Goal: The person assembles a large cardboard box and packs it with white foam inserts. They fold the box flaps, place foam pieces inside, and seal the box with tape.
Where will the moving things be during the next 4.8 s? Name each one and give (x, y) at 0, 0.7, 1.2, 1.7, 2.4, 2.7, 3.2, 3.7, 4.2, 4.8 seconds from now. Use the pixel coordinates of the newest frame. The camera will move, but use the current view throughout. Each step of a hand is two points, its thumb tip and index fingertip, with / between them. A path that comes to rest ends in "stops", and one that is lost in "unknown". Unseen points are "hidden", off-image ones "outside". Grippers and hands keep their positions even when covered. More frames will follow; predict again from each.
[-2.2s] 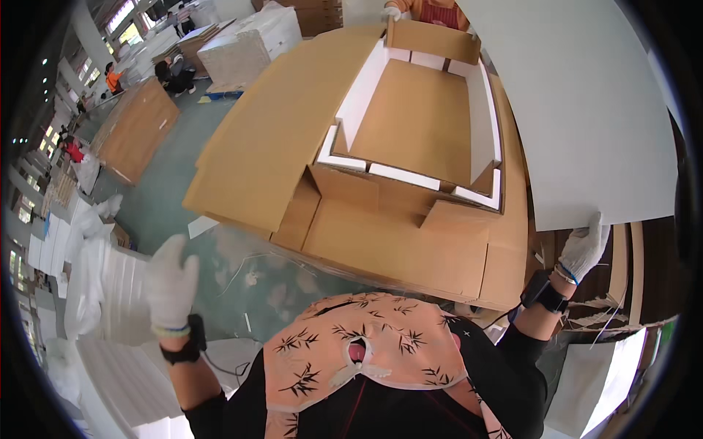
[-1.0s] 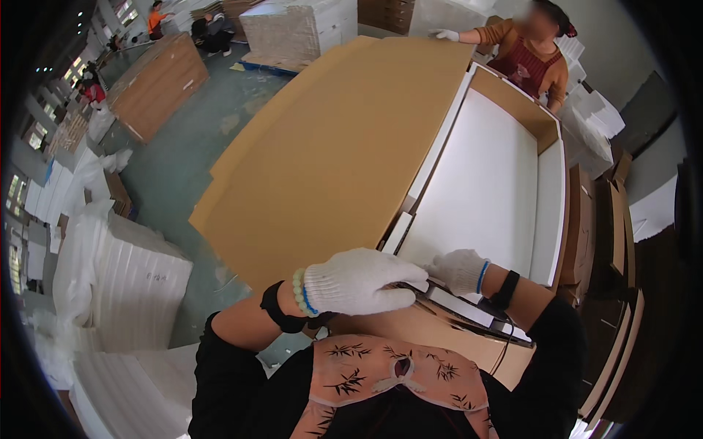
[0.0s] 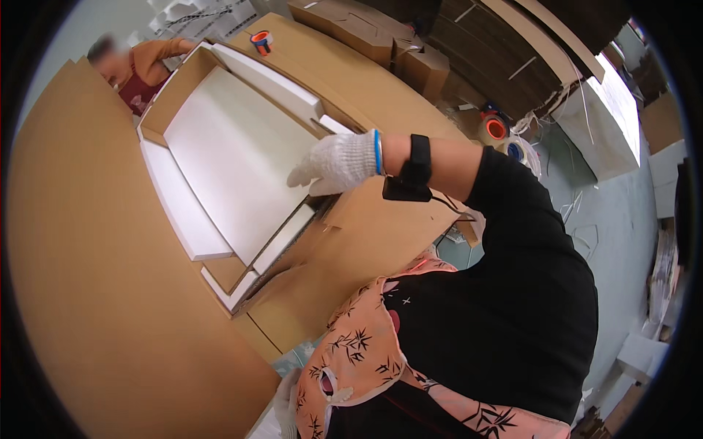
large foam-lined cardboard box: (203, 192) (221, 189) (282, 287) hidden hidden hidden hidden hidden hidden hidden
large Drawer Chest cardboard box: (351, 225) (351, 225) (351, 225) (351, 225) (351, 225) (351, 225) (268, 223) (263, 257) (230, 225) (240, 188)
left hand: (302, 378)/(301, 364) (346, 303)/(341, 301) (418, 278)/(414, 276) (422, 296)/(415, 298) (422, 287)/(414, 285) (317, 323)/(317, 319) (256, 348)/(258, 352) (250, 354)/(254, 350) (217, 368)/(214, 358) (247, 342)/(205, 326)
right hand: (319, 191)/(300, 182) (547, 233)/(539, 236) (541, 214)/(535, 215) (514, 176)/(514, 171) (527, 229)/(521, 214) (493, 229)/(486, 207) (312, 322)/(283, 312) (282, 314)/(261, 313) (254, 295)/(258, 285) (316, 231)/(327, 224)

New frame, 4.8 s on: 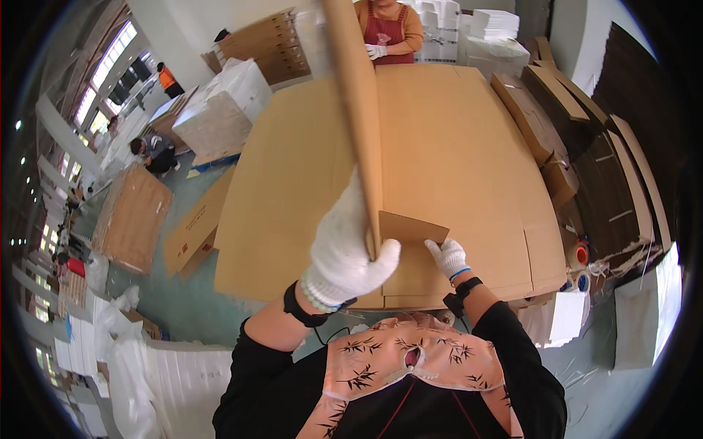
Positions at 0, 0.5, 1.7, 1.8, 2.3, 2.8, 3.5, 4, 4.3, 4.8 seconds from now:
large Drawer Chest cardboard box: (412, 165) (450, 167) (448, 176) (450, 178) (431, 179) (453, 187) (446, 173) (449, 172) (455, 169) (452, 163)
orange and blue tape dispenser: (581, 255) (581, 255) (581, 255) (581, 255) (581, 255) (584, 271) (555, 186) (550, 290) (511, 270) (436, 233)
left hand: (387, 244)/(383, 199) (471, 278)/(491, 241) (374, 197)/(374, 211) (375, 198)/(376, 212) (379, 204)/(363, 183) (410, 218)/(404, 182) (421, 218)/(410, 184) (427, 220)/(420, 184) (438, 217)/(440, 181) (468, 220)/(471, 185)
right hand: (428, 241)/(435, 245) (432, 236)/(441, 228) (557, 212)/(563, 216) (556, 213)/(558, 212) (514, 211)/(521, 206) (581, 273)/(585, 275) (560, 188)/(550, 186) (549, 255)/(538, 251) (497, 268)/(495, 265) (369, 281)/(373, 262)

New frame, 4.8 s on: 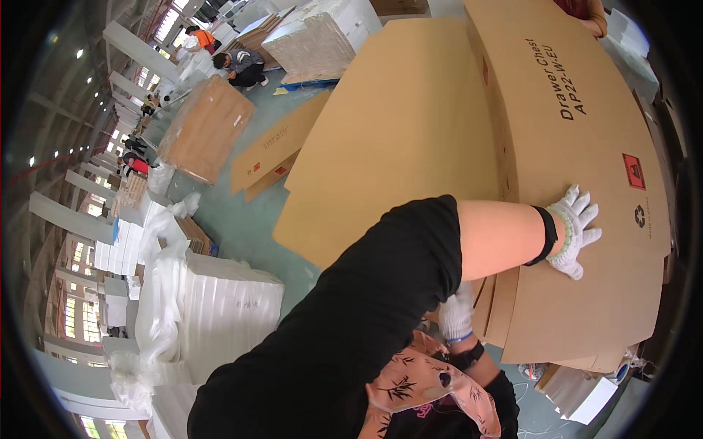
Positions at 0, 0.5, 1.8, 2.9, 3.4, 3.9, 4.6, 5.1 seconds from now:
large Drawer Chest cardboard box: (577, 176) (577, 169) (569, 138) (619, 186) (639, 190) (604, 180) (578, 177) (553, 170)
orange and blue tape dispenser: (540, 255) (472, 180) (639, 326) (636, 337) stops
small cardboard insert: hidden hidden hidden (648, 283) (644, 267) (622, 290) (506, 205) (494, 213)
left hand: (579, 275)/(597, 230) (544, 274)/(566, 230) (392, 281)/(374, 258) (501, 290)/(484, 284) (602, 256)/(591, 236) (502, 236)/(499, 208) (414, 238)/(416, 195) (438, 252)/(454, 210)
right hand: (446, 284)/(458, 263) (467, 231)/(479, 220) (633, 332)/(628, 337) (651, 292)/(654, 289) (645, 289)/(628, 298) (621, 313)/(601, 324) (527, 191)/(517, 200) (482, 196)/(502, 210)

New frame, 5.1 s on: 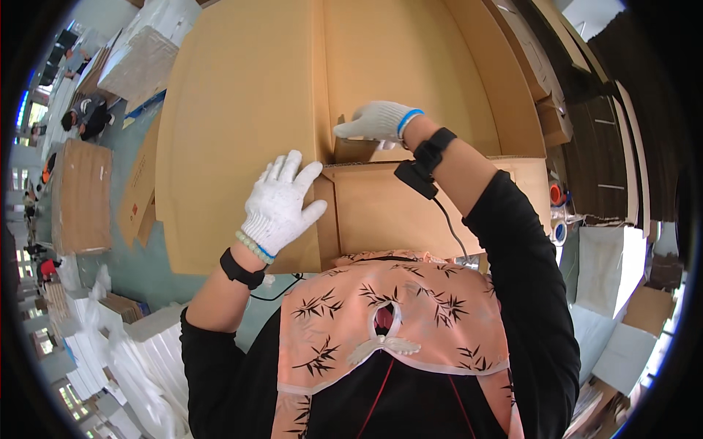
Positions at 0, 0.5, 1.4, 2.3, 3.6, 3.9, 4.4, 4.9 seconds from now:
large Drawer Chest cardboard box: (395, 88) (387, 71) (421, 60) (424, 67) (407, 172) (407, 172) (404, 40) (392, 51)
long cardboard strip: hidden hidden (639, 157) (628, 154) (486, 76) (428, 104) (421, 115) (406, 152)
left hand: (317, 202)/(314, 159) (327, 185)/(326, 153) (286, 184)/(284, 172) (288, 185)/(286, 174) (319, 90)/(345, 68) (358, 81)/(346, 72) (327, 179)/(315, 163) (323, 177)/(320, 146)
right hand: (335, 136)/(361, 140) (356, 135)/(363, 122) (590, 150)/(600, 146) (623, 202)/(628, 208) (575, 145)/(567, 142) (511, 174)/(527, 134) (510, 128)/(500, 108) (482, 147)/(479, 139)

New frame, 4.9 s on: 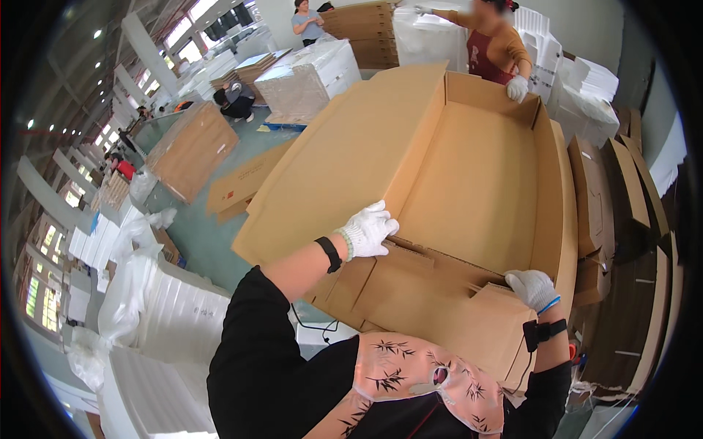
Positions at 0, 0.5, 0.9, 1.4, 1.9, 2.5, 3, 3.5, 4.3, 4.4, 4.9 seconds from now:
large Drawer Chest cardboard box: (467, 181) (484, 196) (489, 172) (459, 143) (459, 143) (459, 143) (459, 143) (459, 143) (451, 134) (449, 134) (440, 147)
long cardboard strip: (450, 263) (459, 245) stops
L-shaped white foam corner: hidden hidden hidden hidden hidden outside outside (507, 281) (366, 159) (368, 157) (375, 170)
L-shaped white foam corner: hidden hidden hidden hidden hidden outside outside (472, 360) (378, 182) (381, 181) (469, 159)
left hand: (383, 252)/(391, 231) (383, 242)/(386, 228) (384, 208)/(393, 194) (407, 289)/(434, 266) (400, 352)/(409, 333) (401, 381)/(406, 365) (446, 423)/(459, 400) (435, 265)/(449, 209) (352, 193)/(343, 171) stops
right hand: (510, 279)/(512, 273) (435, 388)/(451, 383) (384, 430)/(381, 430) outside outside outside outside (562, 333)/(569, 292) (360, 186)/(369, 164) (360, 180)/(370, 165) (482, 170)/(467, 151)

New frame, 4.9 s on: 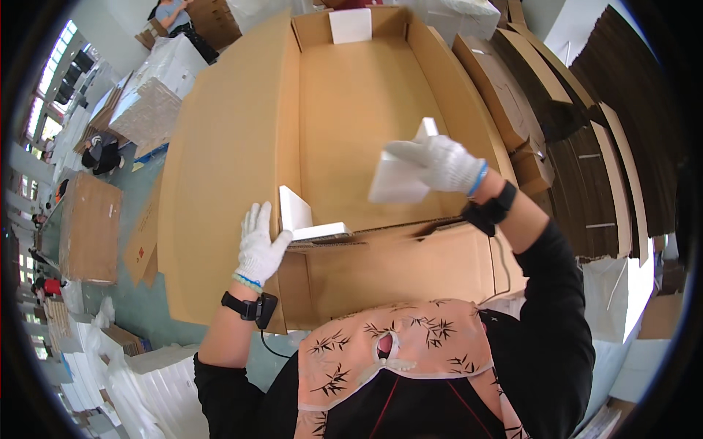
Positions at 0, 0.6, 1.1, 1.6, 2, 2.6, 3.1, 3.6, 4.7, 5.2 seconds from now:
large Drawer Chest cardboard box: (357, 137) (379, 128) (373, 119) (379, 127) (375, 137) (387, 149) (457, 144) stops
L-shaped white foam corner: (406, 167) (491, 196) stops
square white foam pad: (531, 319) (531, 319) (530, 318) (527, 325) (587, 279) (381, 199) (245, 152) stops
left hand: (287, 234)/(264, 204) (259, 223)/(244, 196) (242, 214)/(230, 191) (245, 215)/(233, 192) (252, 221)/(238, 196) (281, 211)/(264, 188) (320, 220)/(333, 202) (465, 279)/(451, 264) (396, 225)/(397, 201) (327, 249)/(321, 234)
right hand: (420, 168)/(397, 150) (533, 272)/(547, 268) (502, 335)/(523, 330) (500, 346)/(518, 339) (554, 307)/(574, 306) (426, 208)/(423, 188) (527, 323)/(534, 327) (473, 342)/(455, 343) (609, 227)/(627, 236) unknown

